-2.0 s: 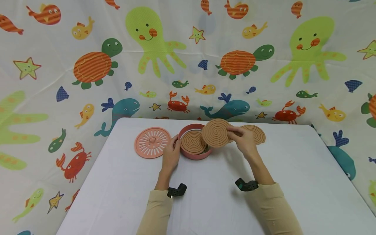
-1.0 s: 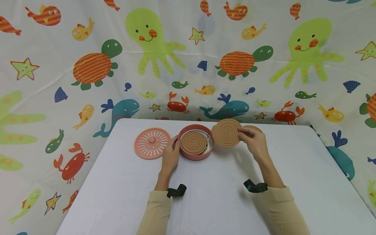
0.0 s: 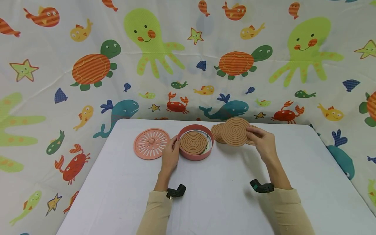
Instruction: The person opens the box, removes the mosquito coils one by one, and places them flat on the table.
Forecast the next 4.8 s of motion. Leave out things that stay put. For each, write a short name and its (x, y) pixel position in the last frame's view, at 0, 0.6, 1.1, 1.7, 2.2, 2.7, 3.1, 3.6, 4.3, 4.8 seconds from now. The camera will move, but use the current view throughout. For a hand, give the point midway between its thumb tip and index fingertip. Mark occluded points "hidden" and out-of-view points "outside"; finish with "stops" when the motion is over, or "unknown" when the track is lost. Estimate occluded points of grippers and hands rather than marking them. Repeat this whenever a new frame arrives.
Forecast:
tan spiral mosquito coil: (236, 132) (241, 131) (246, 130) (251, 130) (256, 130) (259, 130) (262, 130) (268, 129) (275, 131) (278, 132)
right hand: (244, 130) (250, 130) (255, 129) (261, 129) (265, 129) (269, 130) (272, 130) (278, 130) (285, 131) (287, 133)

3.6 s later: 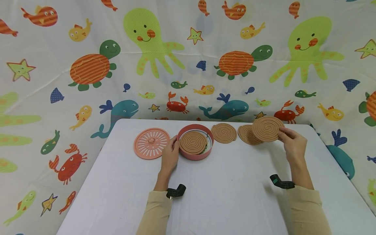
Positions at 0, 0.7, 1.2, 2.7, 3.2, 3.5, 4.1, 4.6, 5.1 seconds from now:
tan spiral mosquito coil: (269, 129) (276, 130) (278, 132) (281, 135) (281, 136) (281, 137) stops
right hand: (278, 129) (285, 131) (287, 132) (288, 137) (288, 138) (288, 140) (289, 141) (289, 140) (286, 133)

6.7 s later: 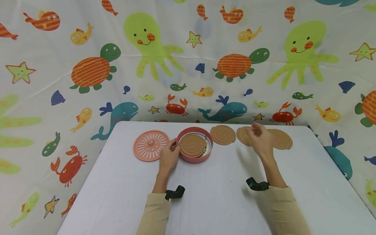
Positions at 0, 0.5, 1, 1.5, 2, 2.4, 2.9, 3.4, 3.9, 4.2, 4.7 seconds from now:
right hand: (248, 126) (230, 127) (214, 130) (206, 134) (200, 136) (196, 138) (195, 142) (194, 143) (195, 138) stops

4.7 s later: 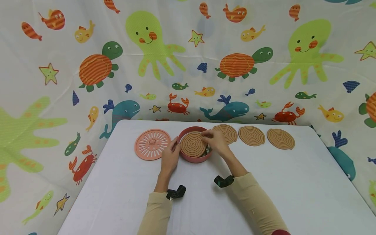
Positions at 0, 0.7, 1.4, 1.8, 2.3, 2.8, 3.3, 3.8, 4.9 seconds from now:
tan spiral mosquito coil: (193, 144) (193, 144) (196, 141) (199, 140) (205, 140) (213, 140) (221, 142) (228, 146) (229, 155)
right hand: (198, 137) (197, 139) (201, 136) (205, 135) (212, 135) (220, 136) (229, 138) (235, 142) (237, 151)

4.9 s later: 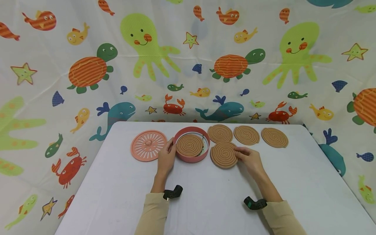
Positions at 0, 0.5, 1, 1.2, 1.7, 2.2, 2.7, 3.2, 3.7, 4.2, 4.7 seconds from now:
right hand: (232, 151) (231, 153) (233, 153) (235, 153) (237, 152) (236, 148) (234, 143) (228, 140) (220, 136) (211, 134) (203, 134)

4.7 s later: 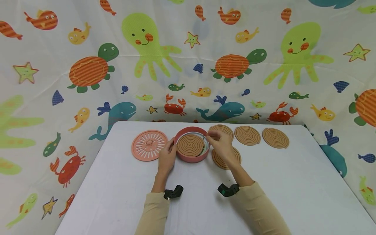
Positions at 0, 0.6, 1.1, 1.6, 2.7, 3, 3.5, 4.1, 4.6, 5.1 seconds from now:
right hand: (204, 135) (196, 137) (193, 137) stops

